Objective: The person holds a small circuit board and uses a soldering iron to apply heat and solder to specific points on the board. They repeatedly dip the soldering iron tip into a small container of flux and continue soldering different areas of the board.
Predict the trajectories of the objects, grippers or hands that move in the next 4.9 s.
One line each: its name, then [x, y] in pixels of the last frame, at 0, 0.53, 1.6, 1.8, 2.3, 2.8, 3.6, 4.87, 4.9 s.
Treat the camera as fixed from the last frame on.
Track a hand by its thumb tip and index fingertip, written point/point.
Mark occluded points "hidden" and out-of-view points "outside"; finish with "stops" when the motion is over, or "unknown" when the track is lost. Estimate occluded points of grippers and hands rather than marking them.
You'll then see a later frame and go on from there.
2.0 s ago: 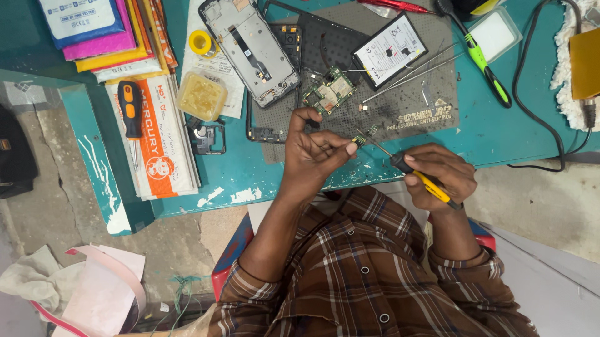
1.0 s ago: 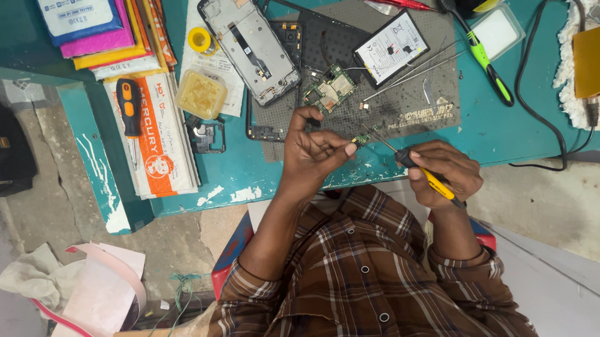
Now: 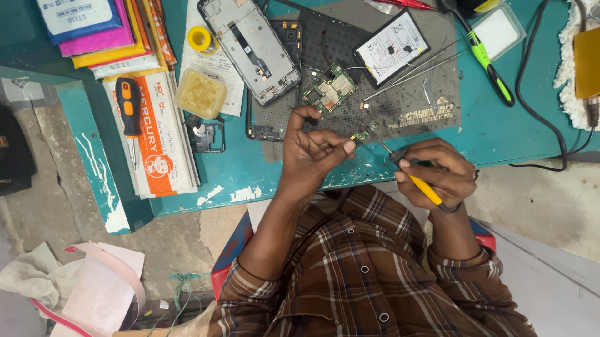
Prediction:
yellow-handled soldering iron: [414, 179] [422, 173] [415, 178] [415, 177] [412, 178] [406, 180] [441, 136] [411, 152] [408, 154]
small green circuit board: [361, 136] [360, 137] [360, 136] [360, 135] [361, 137] [360, 132] [366, 144] [355, 144] [351, 145]
left hand: [348, 145]/[321, 116] [347, 144]/[321, 115] [347, 144]/[321, 115] [349, 145]/[321, 115] [349, 145]/[321, 116] [347, 141]/[320, 114] [351, 152]/[324, 125] [353, 156]/[347, 134] [355, 156]/[350, 138]
right hand: [392, 168]/[402, 164] [403, 164]/[410, 156] [392, 167]/[404, 161] [391, 166]/[404, 161] [392, 167]/[400, 162] [384, 169]/[394, 161] [395, 162]/[417, 119] [373, 156]/[391, 146] [371, 157]/[389, 147]

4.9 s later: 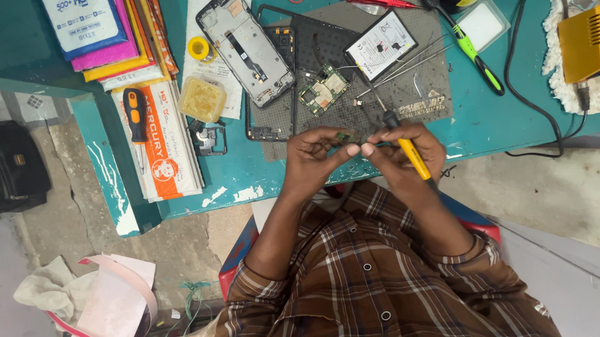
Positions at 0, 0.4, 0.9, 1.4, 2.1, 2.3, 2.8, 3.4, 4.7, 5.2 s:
yellow-handled soldering iron: [404, 143] [432, 156] [416, 171] [399, 169] [411, 167] [413, 165] [408, 168] [407, 167] [409, 166] [414, 164]
small green circuit board: [349, 138] [334, 125] [356, 127] stops
left hand: [353, 148]/[347, 131] [336, 134]/[333, 127] [345, 140]/[344, 130] [342, 137]/[316, 113] stops
right hand: [368, 148]/[385, 137] [419, 159]/[408, 139] [417, 173]/[415, 157] [383, 161]/[389, 155] [401, 157]/[401, 149] [401, 155]/[403, 148] [390, 161]/[396, 157] [387, 158]/[394, 156] [390, 158]/[398, 154] [400, 156]/[404, 150]

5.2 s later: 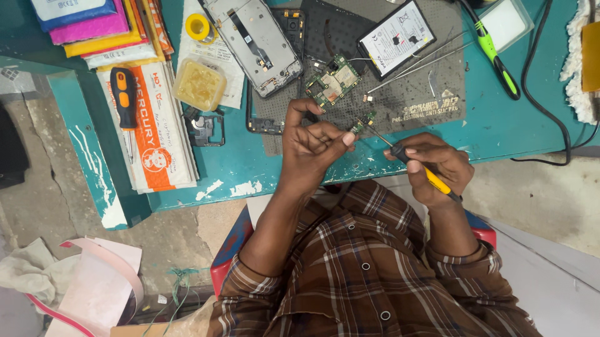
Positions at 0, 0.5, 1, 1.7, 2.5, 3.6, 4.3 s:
yellow-handled soldering iron: [423, 169] [422, 172] [415, 172] [418, 148] [420, 151] [406, 170] [406, 170]
small green circuit board: [362, 124] [363, 124] [364, 124] [380, 139] [384, 139] [356, 130] [356, 129]
left hand: [349, 135]/[322, 110] [350, 136]/[322, 111] [350, 136]/[322, 111] [367, 156]/[372, 145] [373, 150]/[372, 140] [347, 133]/[345, 130] [347, 134]/[345, 131]
right hand: [409, 161]/[413, 154] [406, 167]/[409, 156] [395, 161]/[402, 157] [389, 146]/[409, 132] [393, 147]/[410, 136] [387, 161]/[394, 152] [385, 160]/[393, 153]

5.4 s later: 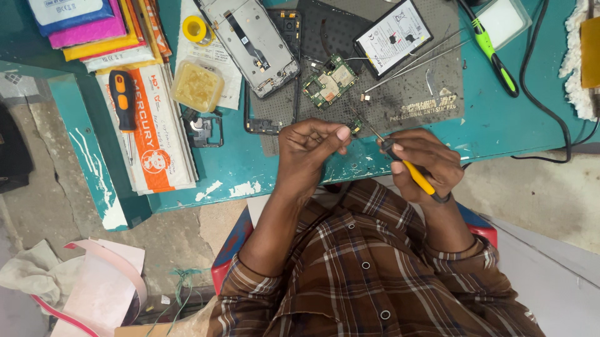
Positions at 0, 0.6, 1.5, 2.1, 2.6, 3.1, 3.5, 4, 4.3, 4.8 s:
yellow-handled soldering iron: [409, 166] [406, 170] [436, 148] [432, 152] [400, 164] [400, 169] [439, 142] [426, 146] [412, 150] [416, 147]
small green circuit board: [354, 128] [354, 128] [385, 140] [358, 117] [358, 111] [358, 109] [370, 119] [377, 138] [368, 139] [361, 133]
left hand: [343, 134]/[343, 131] [343, 135]/[342, 131] [371, 153]/[376, 138] [346, 132]/[346, 121] [344, 127]/[345, 115] [344, 129]/[344, 119] [354, 134]/[354, 124] [373, 153]/[365, 127] [368, 150]/[365, 131] [357, 143]/[351, 118]
right hand: [391, 159]/[394, 148] [386, 161]/[391, 151] [398, 145]/[422, 138] [441, 154]/[435, 126] [383, 158]/[397, 146] [384, 165]/[395, 151] [409, 137]/[430, 125] [388, 141]/[412, 132] [379, 146]/[396, 139] [380, 143]/[401, 135]

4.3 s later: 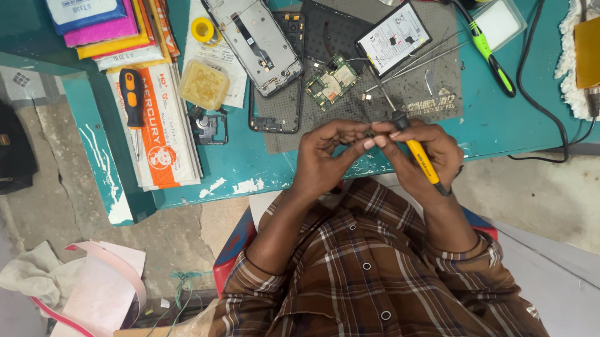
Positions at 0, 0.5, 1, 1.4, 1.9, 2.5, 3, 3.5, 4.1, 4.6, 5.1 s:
yellow-handled soldering iron: [412, 145] [417, 142] [407, 164] [409, 156] [421, 142] [402, 166] [400, 170] [412, 165] [400, 170] [410, 166] [411, 166]
small green circuit board: [369, 135] [362, 129] [349, 123] [355, 127] [376, 127] [359, 122] stops
left hand: [369, 146]/[366, 127] [359, 139]/[352, 115] [345, 123]/[349, 125] [351, 127]/[356, 132] [361, 135]/[367, 137] [354, 129]/[364, 129] stops
right hand: [380, 142]/[397, 134] [381, 139]/[402, 130] [397, 175]/[393, 146] [379, 151]/[399, 139] [390, 145]/[411, 129] [388, 151]/[396, 147] [387, 157]/[393, 154] [400, 151]/[405, 142] [384, 157]/[390, 153] [395, 155]/[403, 146] [395, 151]/[401, 149]

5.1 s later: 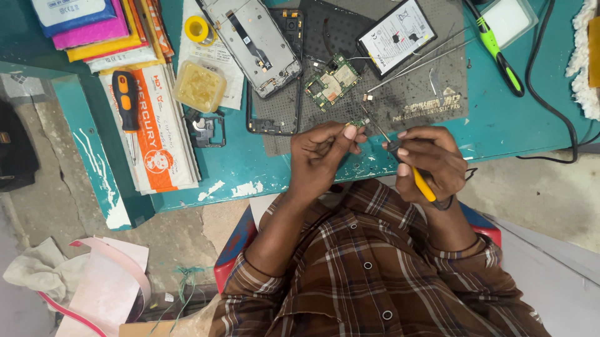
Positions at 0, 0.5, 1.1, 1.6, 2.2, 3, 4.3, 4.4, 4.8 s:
yellow-handled soldering iron: [414, 171] [406, 176] [414, 173] [431, 144] [441, 139] [399, 170] [391, 170] [392, 168] [386, 171]
small green circuit board: [359, 124] [355, 122] [354, 121] [384, 138] [384, 136] [357, 118] [352, 119] stops
left hand: [351, 132]/[361, 130] [348, 130]/[357, 127] [346, 130]/[356, 127] [374, 152]/[378, 144] [377, 155]/[378, 131] [342, 127]/[347, 129] stops
right hand: [398, 155]/[403, 153] [390, 162]/[393, 159] [397, 158]/[401, 151] [387, 143]/[421, 128] [403, 137]/[434, 124] [381, 162]/[398, 147] [374, 155]/[381, 154] [373, 156]/[391, 154] [369, 158]/[373, 156]

